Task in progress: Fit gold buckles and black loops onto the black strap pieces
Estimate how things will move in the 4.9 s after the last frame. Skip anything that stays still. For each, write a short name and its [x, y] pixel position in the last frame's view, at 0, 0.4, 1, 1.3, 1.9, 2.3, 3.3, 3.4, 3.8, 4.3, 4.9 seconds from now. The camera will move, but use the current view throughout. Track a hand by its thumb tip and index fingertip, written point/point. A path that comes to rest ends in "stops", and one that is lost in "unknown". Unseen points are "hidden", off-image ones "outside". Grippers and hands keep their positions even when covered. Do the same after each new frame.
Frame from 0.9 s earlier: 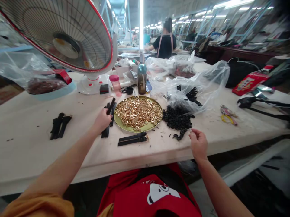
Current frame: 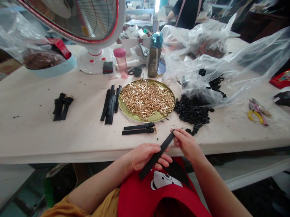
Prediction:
black strap piece: [157, 155] [152, 143] [161, 141] [161, 142] [155, 147] [156, 144] [138, 121] [137, 120] [146, 131] [153, 137] [153, 143]
small black loop: hidden hidden [183, 127] [176, 134] [163, 143] [159, 142] hidden hidden hidden hidden hidden
gold buckle: hidden hidden hidden hidden hidden hidden [157, 110] [154, 115] [155, 135] [166, 132] [163, 139]
left hand: [163, 150]/[169, 152] [161, 134]/[163, 138] [164, 142]/[164, 148] [164, 145]/[164, 151] [157, 149]/[155, 154] [158, 146]/[157, 150] [140, 122]/[142, 125] [142, 122]/[143, 123] [151, 135]/[151, 136] [156, 139]/[156, 143] [153, 146]/[157, 143]
right hand: [174, 131]/[172, 132] [183, 126]/[182, 127] [182, 129]/[184, 128] [177, 136]/[178, 138] [165, 144]/[166, 141] [160, 143]/[161, 142] [156, 109]/[157, 111] [155, 113]/[156, 115] [153, 144]/[153, 132] [168, 134]/[167, 129] [165, 138]/[161, 136]

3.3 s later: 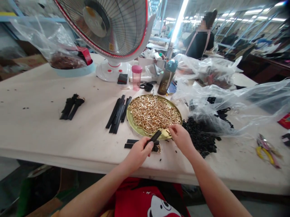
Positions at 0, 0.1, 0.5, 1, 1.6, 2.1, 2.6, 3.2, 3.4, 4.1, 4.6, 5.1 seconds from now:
black strap piece: [151, 140] [151, 139] [158, 153] [165, 162] [164, 168] [169, 175] [168, 174] [168, 164] [169, 164] [174, 174] [171, 170] [168, 172]
gold buckle: [169, 131] [167, 136] [169, 161] [180, 159] [175, 166] [167, 174] [165, 174] hidden hidden hidden hidden hidden
small black loop: hidden hidden hidden hidden hidden hidden hidden hidden hidden [203, 146] [186, 169] [178, 170]
left hand: [153, 143]/[154, 145] [156, 143]/[156, 143] [164, 159]/[163, 160] [169, 165]/[168, 169] [164, 172]/[167, 168] [172, 180]/[168, 182] [167, 178]/[163, 183] [171, 167]/[163, 167] [170, 164]/[168, 164] [177, 175]/[173, 178] [177, 172]/[174, 174] [173, 175]/[172, 178]
right hand: [168, 130]/[169, 132] [169, 135]/[169, 137] [168, 172]/[165, 156] [183, 163]/[180, 155] [178, 165]/[173, 161] [171, 176]/[169, 173] [171, 174]/[168, 177] [172, 170]/[169, 172] [184, 157]/[181, 158] [204, 146]/[201, 143] [192, 171]/[187, 163] [183, 170]/[180, 165]

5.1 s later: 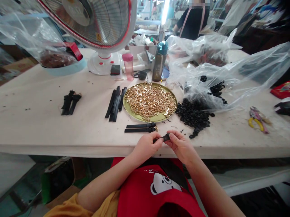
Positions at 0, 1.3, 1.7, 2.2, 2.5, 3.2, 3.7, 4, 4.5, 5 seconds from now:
black strap piece: [159, 139] [159, 146] [154, 154] [157, 144] [158, 143] [162, 159] [163, 157] [158, 154] [158, 152] [157, 152]
gold buckle: hidden [159, 148] [163, 158] [166, 140] [168, 141] [173, 157] [174, 156] [169, 154] stops
small black loop: [167, 137] [163, 146] [161, 145] [159, 143] [157, 143] [161, 151] [164, 157] [161, 155] [158, 152] [158, 152]
left hand: [162, 140]/[162, 144] [158, 147]/[156, 144] [160, 154]/[158, 153] [157, 148]/[157, 145] [157, 147]/[158, 144] [160, 159]/[161, 159] [161, 160]/[164, 159] [161, 159]/[160, 154] [156, 154]/[158, 152] [157, 156]/[159, 153]
right hand: [170, 135]/[168, 133] [173, 141]/[163, 143] [163, 154]/[161, 157] [161, 139]/[165, 140] [159, 140]/[161, 143] [163, 160]/[165, 161] [166, 152]/[165, 155] [163, 149]/[163, 152] [160, 151]/[160, 149] [160, 151]/[161, 151]

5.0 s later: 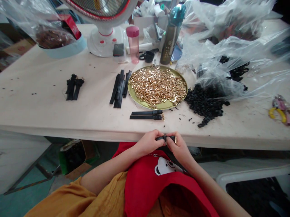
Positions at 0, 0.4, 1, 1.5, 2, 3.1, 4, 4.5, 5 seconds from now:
black strap piece: [164, 138] [167, 146] [169, 142] [170, 145] [170, 146] [170, 145] [169, 147] [161, 135] [145, 121]
gold buckle: [175, 140] [179, 147] [180, 143] [181, 146] [181, 152] [182, 145] [180, 149] [171, 135] [163, 124]
small black loop: [165, 138] [166, 139] [168, 142] hidden hidden [170, 145] [165, 139] [162, 135] [160, 123]
left hand: [164, 143]/[166, 139] [166, 147]/[167, 150] [173, 149]/[168, 153] [173, 149]/[167, 155] [173, 152]/[167, 162] [173, 152]/[170, 157] [172, 155]/[166, 161] [164, 141]/[161, 149] [117, 90]/[115, 90]
right hand: [168, 137]/[168, 137] [171, 147]/[168, 143] [175, 144]/[173, 142] [177, 142]/[171, 140] [175, 149]/[168, 144] [176, 143]/[170, 138] [175, 149]/[168, 141] [169, 133]/[162, 130] [165, 117]/[166, 114]

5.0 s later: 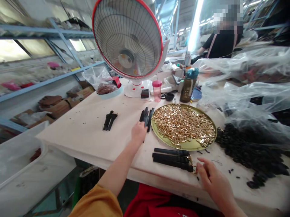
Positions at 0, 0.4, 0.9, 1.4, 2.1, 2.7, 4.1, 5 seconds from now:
black strap piece: hidden [139, 122] [136, 130] [214, 191] [220, 176] [185, 173] [263, 200] [258, 178]
left hand: [148, 130]/[146, 129] [139, 131]/[138, 132] [136, 138]/[138, 140] [199, 201]/[195, 198] [201, 182]/[200, 179] [163, 181]/[170, 169] [275, 180]/[287, 189] [272, 174]/[272, 172]
right hand: [197, 166]/[197, 161] [198, 168]/[197, 165] [208, 177]/[204, 173] [249, 185]/[245, 185] [248, 167]/[245, 168] [221, 168]/[218, 160] [287, 168]/[272, 160] outside

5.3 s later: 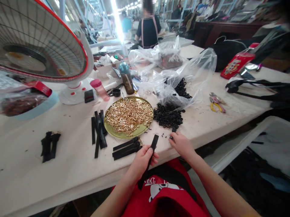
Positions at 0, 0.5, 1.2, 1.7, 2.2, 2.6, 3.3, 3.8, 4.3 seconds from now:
black strap piece: [149, 159] [141, 164] [136, 166] [126, 149] [112, 146] [115, 168] [120, 177] [130, 159] [135, 159]
small black loop: [171, 138] [151, 151] [143, 158] [128, 148] hidden hidden hidden hidden hidden
gold buckle: hidden hidden hidden hidden [130, 127] [124, 152] [133, 165] [135, 155] [135, 162]
left hand: [154, 149]/[156, 150] [141, 165]/[142, 172] [133, 169]/[135, 174] [123, 150]/[127, 146] [112, 144]/[117, 144] [123, 153]/[124, 156] [133, 165]/[131, 169] [134, 159]/[137, 160] [136, 162]/[138, 165]
right hand: [171, 139]/[170, 137] [151, 153]/[151, 147] [142, 158]/[145, 155] [129, 145]/[132, 145] [129, 126]/[132, 127] [123, 152]/[129, 152] [132, 169]/[133, 162] [136, 154]/[137, 151] [137, 157]/[139, 158]

